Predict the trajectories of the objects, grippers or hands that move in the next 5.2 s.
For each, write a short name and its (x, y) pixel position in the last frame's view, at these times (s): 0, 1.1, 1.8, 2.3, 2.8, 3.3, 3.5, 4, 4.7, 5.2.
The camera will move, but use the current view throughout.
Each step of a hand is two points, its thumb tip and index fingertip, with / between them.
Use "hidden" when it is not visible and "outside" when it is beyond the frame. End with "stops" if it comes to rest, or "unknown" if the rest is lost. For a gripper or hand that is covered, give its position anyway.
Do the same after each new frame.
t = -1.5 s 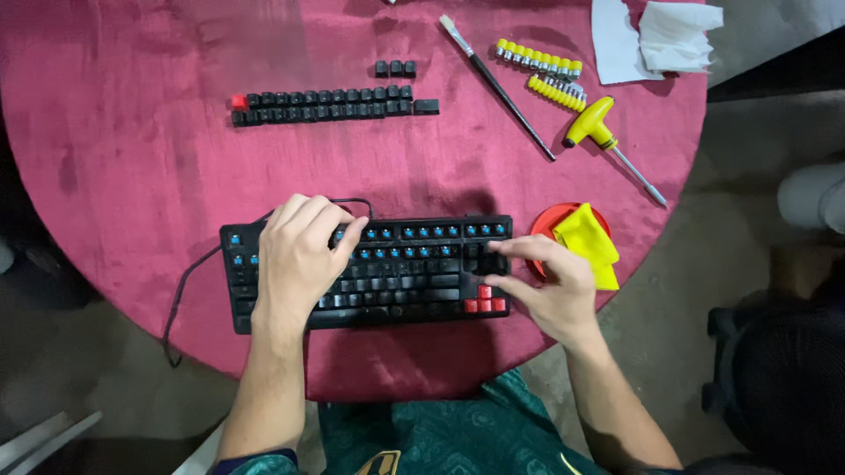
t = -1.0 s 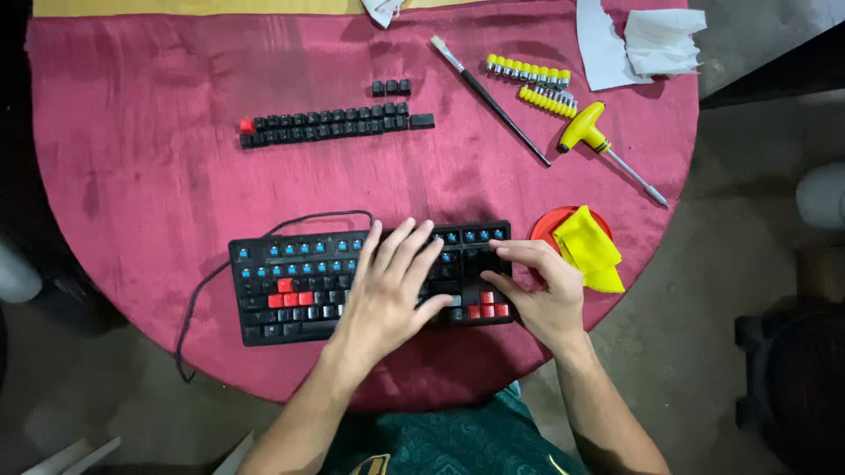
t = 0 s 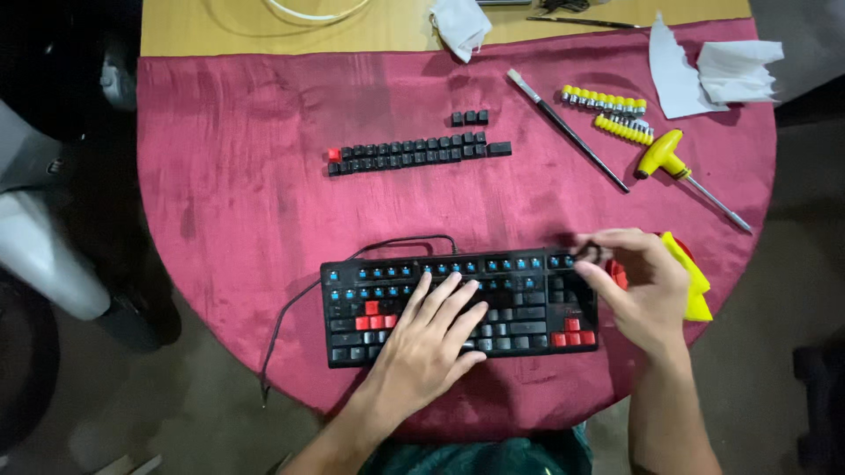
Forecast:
black ring keycap puller: (589, 253) (580, 287) (565, 283) (568, 287) (604, 301) (587, 325) (623, 305) (587, 305) (566, 136) (529, 116)
black keycap: (554, 282) (554, 282) hidden hidden (567, 318) (560, 316) (557, 315) (549, 312) (525, 143) (496, 131)
left hand: (483, 356)/(484, 305) (516, 312)/(522, 255) (540, 329)/(537, 268) (522, 363)/(545, 268) (573, 342)/(580, 292) (571, 342)/(577, 338) (552, 329)/(568, 326) (546, 319)/(553, 315) (531, 293)/(549, 280) (535, 305)/(548, 293)
right hand: (578, 267)/(596, 243) (568, 295)/(582, 282) (557, 291)/(564, 284) (561, 295)/(572, 286) (604, 313)/(617, 278) (573, 345)/(586, 306) (612, 322)/(607, 292) (550, 330)/(544, 314) (527, 152)/(527, 139) (501, 135)/(501, 129)

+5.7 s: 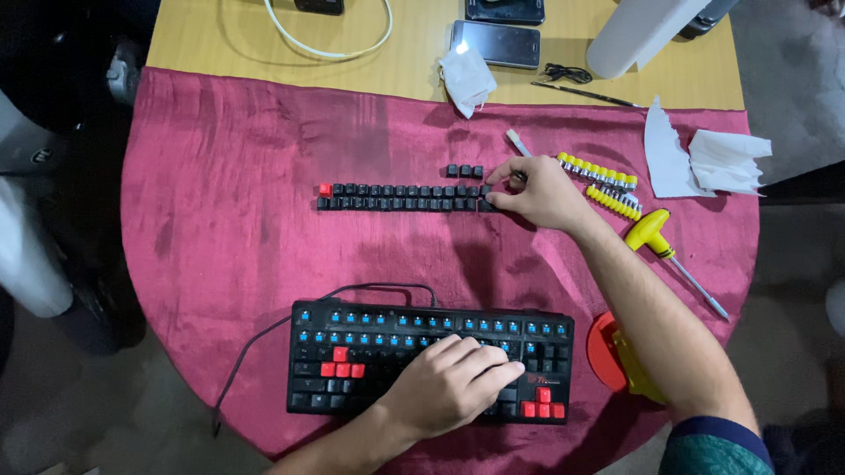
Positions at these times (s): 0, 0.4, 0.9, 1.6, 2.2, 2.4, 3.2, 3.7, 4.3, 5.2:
black ring keycap puller: (518, 181) (552, 187) (541, 433) (574, 371) (554, 360) (553, 359) (552, 362) (567, 364) (543, 367) (563, 367)
black keycap: (548, 350) (548, 350) (548, 350) hidden hidden hidden hidden (546, 354) (528, 378) (510, 241)
left hand: (502, 378)/(517, 367) (501, 372)/(517, 364) (539, 449)/(533, 419) (528, 402)/(548, 332) (525, 411)/(543, 330) (521, 415)/(541, 329) (522, 399)/(539, 328) (522, 393)/(537, 325) (530, 391)/(540, 383) (516, 377)/(523, 372)
right hand: (489, 196)/(489, 187) (532, 192)/(529, 193) (532, 444)/(541, 436) (560, 381)/(577, 367) (546, 365)/(552, 355) (544, 364)/(553, 356) (548, 370)/(554, 360) (565, 378)/(574, 362) (533, 388)/(542, 352) (516, 385)/(510, 358)

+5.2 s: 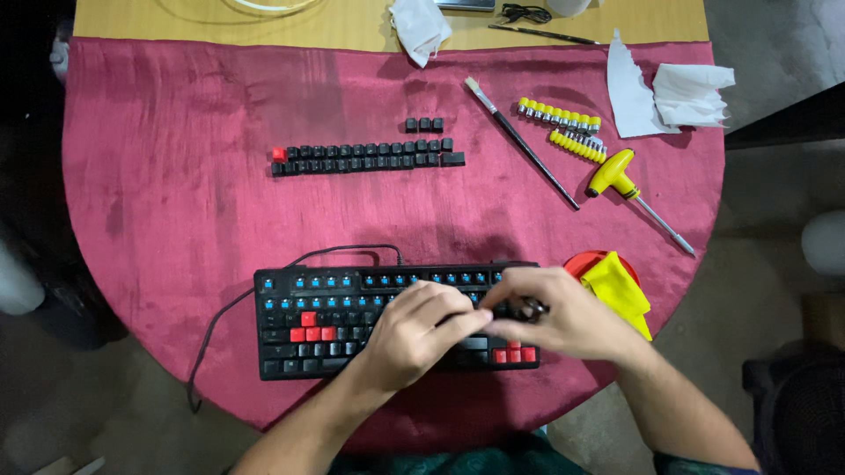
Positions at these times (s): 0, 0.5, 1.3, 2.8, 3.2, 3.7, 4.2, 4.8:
black ring keycap puller: (528, 309) (499, 130) hidden (539, 304) (536, 303) (538, 307) (577, 310) (523, 329)
black keycap: (476, 192) (466, 136) (462, 143) stops
black keycap: hidden hidden hidden hidden hidden hidden (560, 311) (518, 346)
left hand: (480, 321)/(487, 316) (474, 303)/(467, 274) (486, 306)/(476, 270) (508, 332)/(510, 280) (505, 335)/(508, 280) (504, 342)/(505, 281) (512, 341)/(504, 281) (508, 351)/(515, 345)
right hand: (483, 331)/(476, 306) (468, 144)/(470, 126) (507, 227)/(497, 234) (540, 314)/(538, 309) (536, 312)/(537, 306) (539, 319)/(541, 309) (571, 321)/(583, 314) (515, 351)/(527, 318)

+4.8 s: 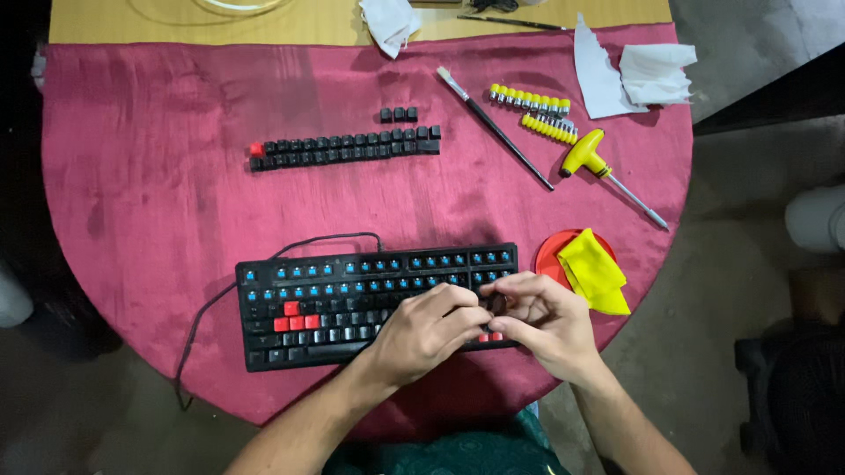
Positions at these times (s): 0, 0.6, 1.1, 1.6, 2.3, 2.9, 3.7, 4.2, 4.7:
black ring keycap puller: (498, 303) (531, 307) (524, 313) (513, 194) (476, 131) (472, 125) (485, 241) (497, 345) (526, 316)
black keycap: (485, 313) (478, 310) (473, 248) (469, 195) (445, 131) stops
left hand: (482, 324)/(488, 318) (470, 329)/(483, 323) (477, 323)/(490, 319) (452, 280)/(450, 241) (455, 288)/(457, 273) (454, 287)/(456, 273) (502, 345)/(480, 327) (503, 366)/(497, 347) (500, 329)/(503, 298)
right hand: (491, 326)/(501, 293) (527, 319)/(515, 310) (483, 334)/(483, 313) (470, 215)/(468, 194) (452, 144)/(451, 126) (451, 141)/(448, 125) (501, 302)/(526, 320) (490, 350)/(512, 352) (518, 325)/(523, 307)

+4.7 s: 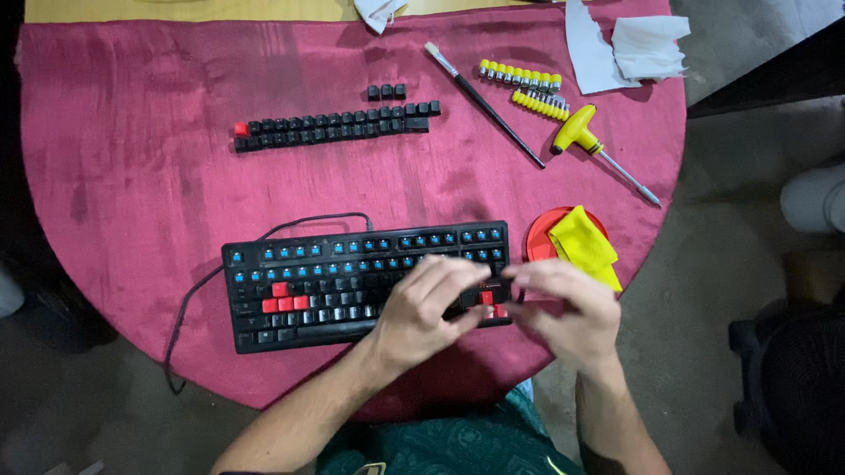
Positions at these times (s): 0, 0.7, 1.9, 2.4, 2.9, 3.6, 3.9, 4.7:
black ring keycap puller: (514, 290) (509, 269) (503, 270) (517, 282) (550, 278) (543, 261) (600, 233) (536, 168)
black keycap: hidden hidden hidden (496, 294) (463, 293) (492, 258) (545, 222) (489, 167)
left hand: (489, 305)/(491, 273) (472, 326)/(463, 232) (457, 335)/(461, 236) (490, 330)/(495, 274) (454, 312)/(471, 301) (434, 272)/(440, 265) (380, 233)/(377, 228) (399, 248)/(409, 244)
right hand: (506, 300)/(511, 281) (499, 282)/(503, 261) (499, 282)/(505, 268) (511, 296)/(523, 265) (532, 279)/(529, 270) (492, 270)/(489, 247) (545, 233)/(549, 210) (488, 178)/(487, 160)

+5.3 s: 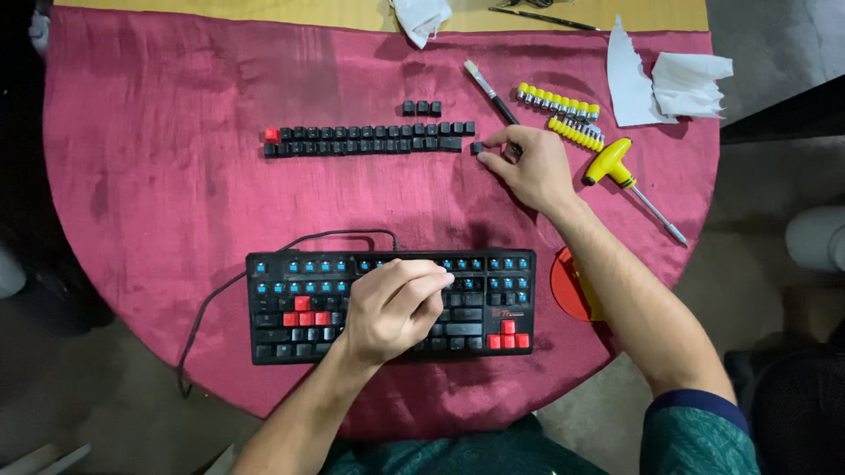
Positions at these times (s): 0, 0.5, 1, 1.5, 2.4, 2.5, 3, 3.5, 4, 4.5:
black ring keycap puller: (512, 152) (504, 148) (556, 181) (538, 382) (527, 309) (522, 306) (510, 301) stops
left hand: (436, 276)/(450, 275) (435, 279)/(449, 278) (453, 288)/(460, 287) (521, 384)/(498, 368) (501, 353)/(500, 267) (492, 354)/(499, 266) (483, 363)/(498, 267) stops
right hand: (481, 158)/(484, 142) (473, 150)/(478, 142) (526, 169)/(543, 185) (515, 385)/(528, 378) (515, 322)/(525, 303) (510, 319)/(520, 300) (505, 313)/(510, 300) (503, 308)/(505, 304) (505, 305)/(507, 307) (504, 311)/(511, 300)

